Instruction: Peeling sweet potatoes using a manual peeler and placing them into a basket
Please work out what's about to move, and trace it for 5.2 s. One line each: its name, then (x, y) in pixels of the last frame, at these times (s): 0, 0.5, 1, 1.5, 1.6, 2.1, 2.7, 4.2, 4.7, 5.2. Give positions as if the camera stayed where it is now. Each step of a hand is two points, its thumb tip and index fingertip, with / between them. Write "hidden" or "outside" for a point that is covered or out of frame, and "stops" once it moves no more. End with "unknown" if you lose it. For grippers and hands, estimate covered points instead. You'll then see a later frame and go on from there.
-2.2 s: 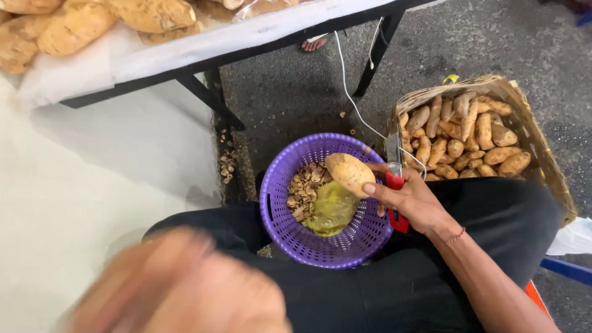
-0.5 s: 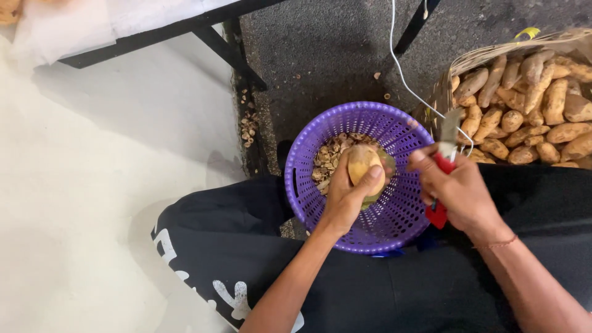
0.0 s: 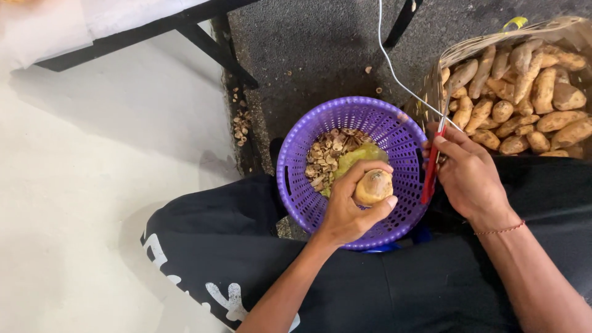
short plump sweet potato: (374, 187) (355, 195) (353, 186) (359, 186) (363, 183) (360, 192) (358, 182) (375, 205) (374, 209) (383, 221)
red-handled utility knife: (432, 161) (423, 154) (422, 158) (419, 158) (424, 159) (430, 166) (443, 148) (414, 201) (413, 197) (416, 204)
left hand: (393, 199)/(390, 175) (356, 173)/(376, 193) (350, 161)/(363, 164) (341, 146)/(368, 166) (341, 142)/(375, 162) (362, 157)/(378, 174) (380, 188)/(377, 167) (403, 223)/(387, 199) (399, 219)/(386, 204) (407, 239)/(396, 222)
right hand: (436, 139)/(429, 124) (421, 143)/(426, 140) (416, 143)/(421, 143) (412, 144)/(416, 141) (419, 145)/(423, 139) (420, 148)/(426, 145) (430, 137)/(429, 141) (394, 184)/(409, 199) (392, 185)/(410, 198) (391, 190)/(410, 202)

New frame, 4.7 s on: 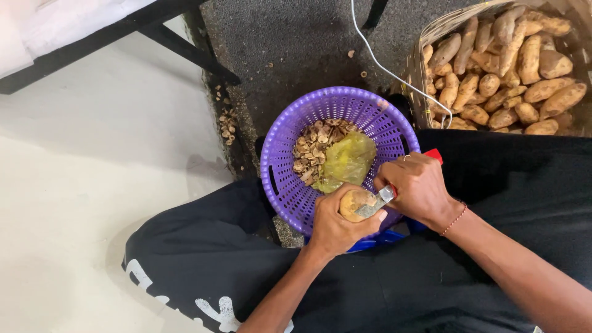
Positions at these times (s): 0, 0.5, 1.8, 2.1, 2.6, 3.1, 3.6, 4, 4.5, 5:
short plump sweet potato: (356, 204) (366, 215) (352, 189) (352, 190) (354, 193) (358, 203) (353, 189) (356, 188) (362, 200) (364, 190)
red-handled utility knife: (396, 188) (399, 194) (391, 184) (390, 185) (392, 185) (406, 166) (397, 180) (392, 185) (401, 167) (409, 154)
left hand: (382, 213)/(368, 198) (391, 232)/(379, 215) (375, 206)/(362, 181) (374, 206)/(364, 184) (380, 207)/(367, 190) (379, 212)/(366, 194) (373, 200)/(360, 180) (375, 205)/(364, 183) (379, 216)/(366, 196) (388, 207)/(364, 174)
right hand: (374, 177)/(393, 188) (373, 182)/(393, 193) (379, 174)/(385, 184) (377, 174)/(384, 186) (380, 171)/(387, 183) (394, 166)/(404, 171) (381, 170)/(387, 182) (379, 172)/(388, 185) (390, 167)/(397, 170) (404, 157)/(409, 159)

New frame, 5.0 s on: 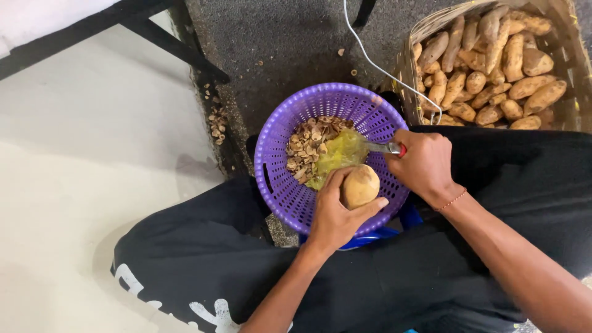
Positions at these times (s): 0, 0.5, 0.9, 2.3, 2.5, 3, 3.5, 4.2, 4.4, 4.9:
short plump sweet potato: (360, 186) (350, 184) (352, 184) (338, 165) (329, 167) (334, 166) (319, 162) (315, 160) (318, 162) (323, 164)
red-handled utility knife: (402, 150) (389, 178) (388, 178) (408, 145) (407, 135) (413, 150) (386, 165) (380, 175) stops
left hand: (384, 202)/(359, 170) (368, 200)/(355, 175) (370, 201)/(356, 176) (346, 173)/(334, 156) (344, 171)/(325, 150) (339, 166)/(323, 159) (339, 165)/(311, 138) (343, 170)/(302, 131) (347, 173)/(308, 139) (348, 171)/(313, 139)
right hand: (398, 153)/(402, 154) (377, 166)/(383, 179) (375, 169)/(383, 179) (391, 143)/(404, 157) (383, 134)/(394, 136) (408, 115)/(400, 94) (362, 162)/(343, 145) (358, 177)/(343, 174) (359, 179)/(346, 179) (355, 175)/(332, 165)

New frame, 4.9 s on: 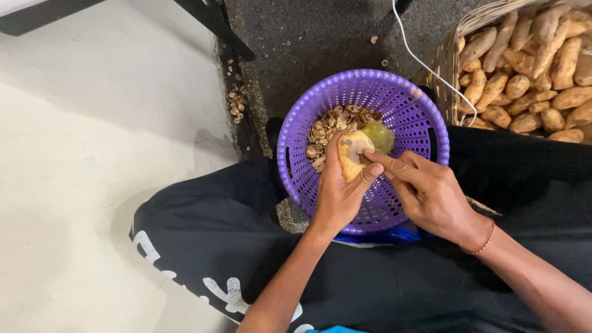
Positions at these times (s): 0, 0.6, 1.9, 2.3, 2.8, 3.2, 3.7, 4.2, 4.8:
short plump sweet potato: (355, 155) (358, 156) (350, 153) (342, 151) (339, 151) (346, 156) (346, 153) (349, 154) (342, 153)
red-handled utility knife: (414, 174) (415, 169) (426, 160) (404, 172) (404, 173) (406, 177) (404, 169) (407, 169) (410, 169)
left hand: (383, 166)/(347, 128) (379, 158)/(350, 127) (371, 168)/(349, 128) (378, 172)/(348, 136) (374, 170)/(346, 134) (376, 165)/(353, 141) (376, 166)/(354, 135) (377, 166)/(357, 135) (372, 164)/(353, 135)
right hand: (389, 171)/(366, 158) (392, 167)/(367, 150) (413, 157)/(396, 126) (391, 184)/(373, 164) (389, 185)/(370, 160) (388, 183)/(374, 163) (389, 174)/(370, 152) (391, 179)/(371, 156) (396, 179)/(377, 153)

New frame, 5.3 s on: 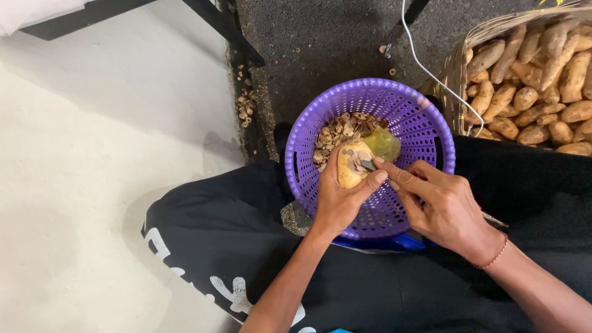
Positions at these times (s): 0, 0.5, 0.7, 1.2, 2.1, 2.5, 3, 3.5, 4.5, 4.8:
short plump sweet potato: (354, 165) (358, 165) (358, 164) (339, 151) (568, 133) outside hidden hidden hidden hidden
red-handled utility knife: (416, 183) (413, 177) (417, 175) (415, 176) outside outside (591, 245) (501, 152) outside outside
long tapered sweet potato: (559, 60) (559, 60) (559, 60) (559, 60) (559, 60) (559, 60) (559, 60) (559, 60) outside outside
left hand: (384, 173)/(365, 146) (386, 177)/(372, 152) (377, 163)/(370, 149) (320, 141)/(337, 134) (371, 167)/(366, 132) (344, 159)/(344, 149) (336, 161)/(335, 151) (316, 153)/(323, 187) (362, 156)/(372, 147) (415, 171)/(422, 151)
right hand: (396, 186)/(379, 160) (408, 176)/(384, 160) (403, 176)/(384, 156) (397, 179)/(382, 157) outside/(587, 116) outside (566, 239)/(568, 254) (495, 136)/(493, 132) outside outside

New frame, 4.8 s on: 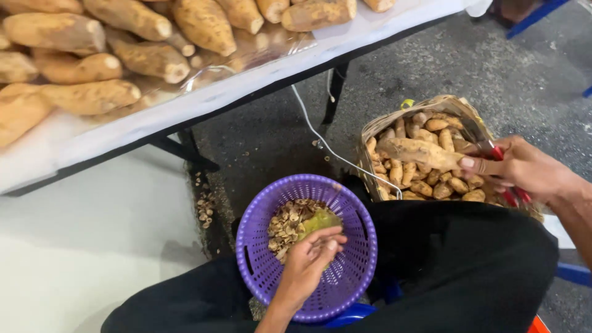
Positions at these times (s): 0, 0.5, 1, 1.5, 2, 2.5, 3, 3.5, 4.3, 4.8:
red-handled utility knife: (500, 162) (376, 225) (363, 235) (361, 236) (361, 234) (347, 261) (348, 267) (339, 262) (369, 233) (369, 224)
long tapered sweet potato: (421, 154) (307, 241) (329, 253) (329, 257) (330, 264) (309, 263) (313, 267) (312, 262) (313, 264) (319, 257)
left hand: (336, 246)/(341, 230) (316, 247)/(319, 229) (325, 252)/(341, 248) (324, 238)/(343, 263) (334, 257)/(336, 245) (302, 234)/(301, 235) (281, 229)/(293, 244) (285, 230)/(302, 236) (295, 232)/(322, 243) (336, 250)/(330, 237)
right hand: (461, 165)/(474, 185) (346, 220)/(347, 229) (343, 225)/(340, 237) (337, 229)/(336, 239) (337, 230)/(338, 235) (320, 249)/(326, 260) (325, 276)/(329, 281) (320, 281)/(323, 273) (347, 220)/(349, 224) (354, 222)/(352, 211)

